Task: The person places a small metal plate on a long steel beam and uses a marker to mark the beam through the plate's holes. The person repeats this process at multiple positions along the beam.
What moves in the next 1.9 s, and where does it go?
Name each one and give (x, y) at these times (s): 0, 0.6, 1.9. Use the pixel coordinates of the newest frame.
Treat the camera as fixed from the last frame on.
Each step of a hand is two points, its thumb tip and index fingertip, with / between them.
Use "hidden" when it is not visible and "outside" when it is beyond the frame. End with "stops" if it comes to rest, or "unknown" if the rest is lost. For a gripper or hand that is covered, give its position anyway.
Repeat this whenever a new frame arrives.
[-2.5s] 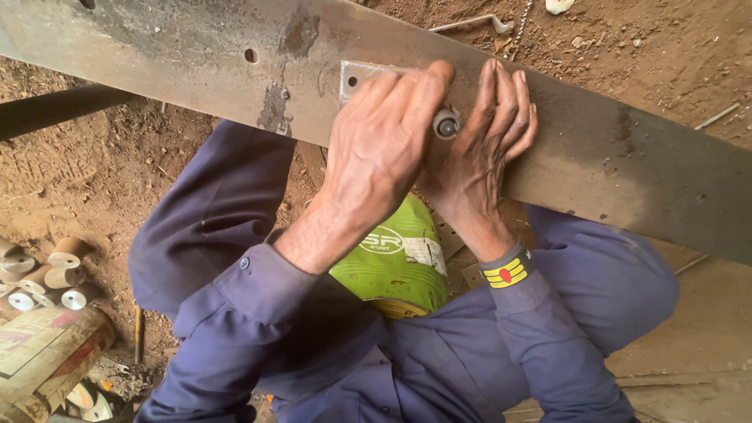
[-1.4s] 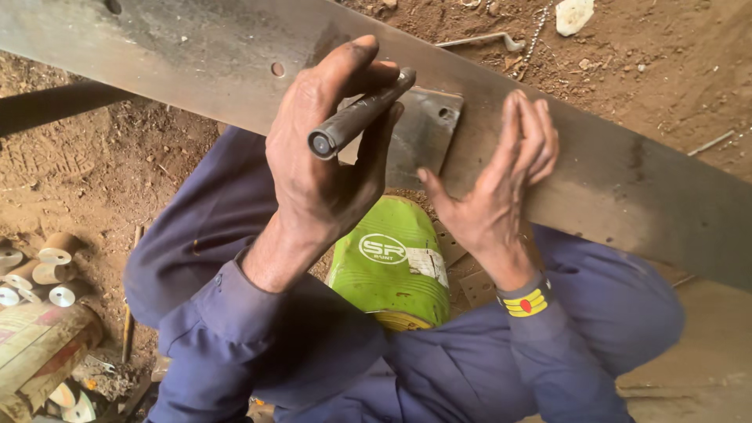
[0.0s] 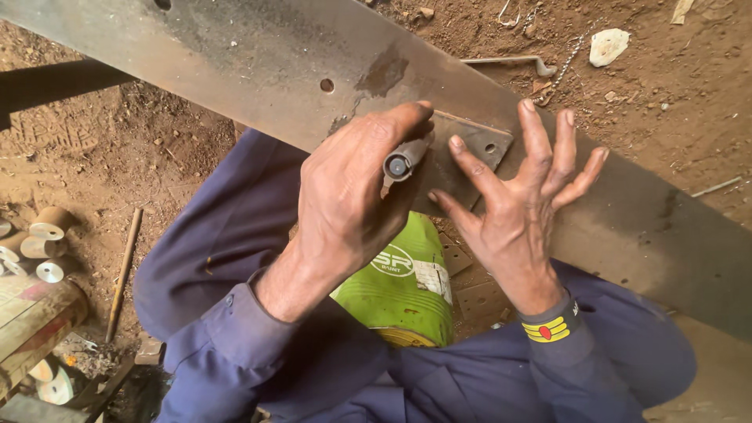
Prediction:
black marker pen: (405, 157) (425, 172) (358, 267)
grey steel plate with four holes: (452, 165) (457, 164) (470, 193)
left hand: (422, 153)/(418, 110) (413, 162)/(435, 124) (376, 247)/(370, 237)

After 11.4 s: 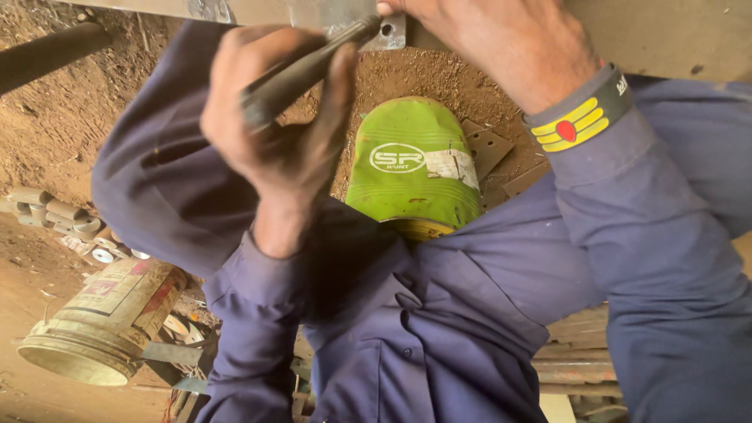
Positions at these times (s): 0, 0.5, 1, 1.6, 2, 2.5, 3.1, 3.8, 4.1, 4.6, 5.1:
black marker pen: (311, 71) (149, 68) (175, 54) (247, 40) (279, 16) (307, 69) (413, 61) outside outside outside outside
grey steel plate with four holes: hidden (327, 3) outside outside outside outside outside outside stops
left hand: (344, 46)/(320, 46) (162, 43)/(173, 51) (218, 48)/(201, 13) outside outside (408, 34)/outside (516, 42)/outside outside outside outside outside

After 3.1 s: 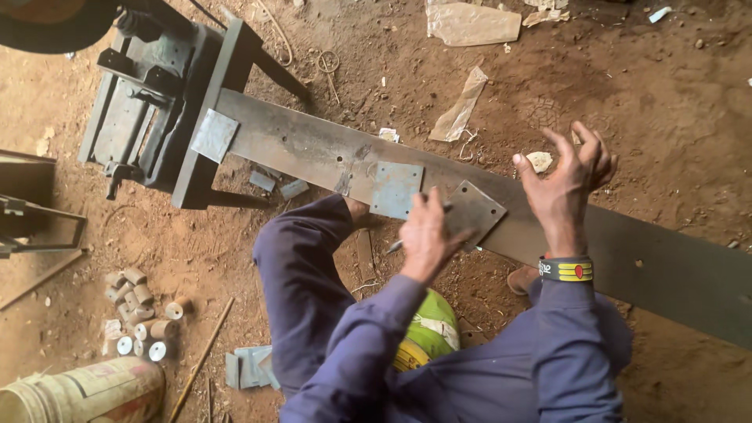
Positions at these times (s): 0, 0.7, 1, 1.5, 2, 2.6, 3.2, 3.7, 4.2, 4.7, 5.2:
black marker pen: (417, 230) (327, 161) (345, 149) (337, 155) (347, 156) (370, 211) (376, 203) (262, 161) (191, 153) (198, 149) (186, 157)
bluish square steel plate: (396, 190) (396, 190) (396, 190) (396, 190) (396, 190) (396, 188) (404, 181) (286, 141) (222, 135) (224, 133) (212, 135)
left hand: (466, 235)/(430, 196) (356, 155)/(338, 137) (364, 143)/(353, 132) (351, 152)/(342, 142) (360, 156)/(352, 146) (416, 199)/(375, 184) (422, 200)/(382, 177) (308, 164)/(265, 139) (239, 157)/(202, 133) (238, 152)/(206, 131) (231, 153)/(186, 113)
right hand: (515, 162)/(543, 137) (461, 176)/(475, 150) (472, 171)/(482, 152) (473, 167)/(487, 155) (469, 165)/(483, 155) (464, 160)/(480, 143) (467, 159)/(480, 145) (470, 160)/(481, 142) (500, 164)/(508, 151) stops

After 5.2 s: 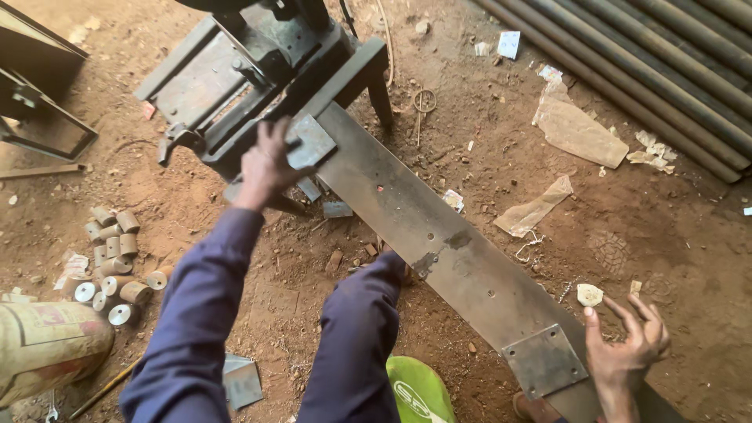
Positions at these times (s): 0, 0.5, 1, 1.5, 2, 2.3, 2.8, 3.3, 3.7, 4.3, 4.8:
black marker pen: (268, 161) (427, 292) (268, 311) (271, 421) (226, 417) (232, 412) (236, 401) (245, 303) (437, 288) (417, 281) (445, 327)
bluish square steel plate: hidden (240, 383) (240, 383) (240, 383) (240, 383) (245, 387) (250, 360) (299, 268) (486, 304) (484, 297) (484, 297)
left hand: (315, 175)/(289, 115) (461, 309)/(462, 292) (296, 306)/(285, 284) (284, 407)/(278, 403) (240, 397)/(216, 401) (248, 395)/(236, 400) (249, 375)/(250, 374) (272, 292)/(276, 287) (465, 300)/(461, 293) (432, 293)/(431, 276) (471, 343)/(480, 340)
right hand: (587, 315)/(604, 309) (584, 309)/(604, 304) (569, 347)/(590, 343) (474, 415)/(481, 391) outside outside outside/(466, 404) (438, 409)/(452, 385) (425, 402)/(438, 376) (421, 405)/(433, 380) (461, 388)/(476, 378)

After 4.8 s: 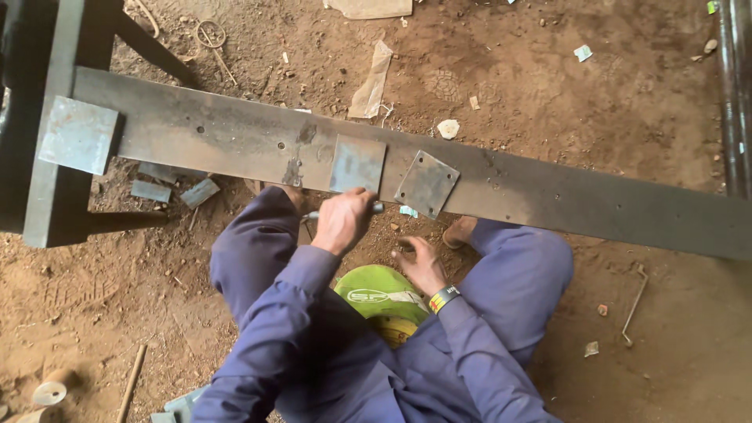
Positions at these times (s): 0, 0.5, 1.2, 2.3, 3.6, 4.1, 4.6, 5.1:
black marker pen: (343, 211) (338, 213) (343, 202) (326, 200) (387, 203) (336, 199) (340, 189) (341, 189)
grey steel plate with four holes: (427, 184) (427, 184) (427, 184) (427, 184) (423, 178) (361, 172) (357, 162) (359, 162)
left hand: (370, 209)/(375, 201) (365, 209)/(369, 201) (369, 198)/(362, 176) (348, 187)/(357, 146) (441, 198)/(396, 177) (384, 183)/(337, 174) (380, 169)/(334, 161) (383, 172)/(338, 162)
right hand: (393, 253)/(400, 238) (431, 211)/(425, 211) (443, 207)/(430, 208) (442, 206)/(425, 208) (421, 209)/(417, 210) (393, 212)/(394, 200) (404, 206)/(400, 198) (405, 211)/(401, 203)

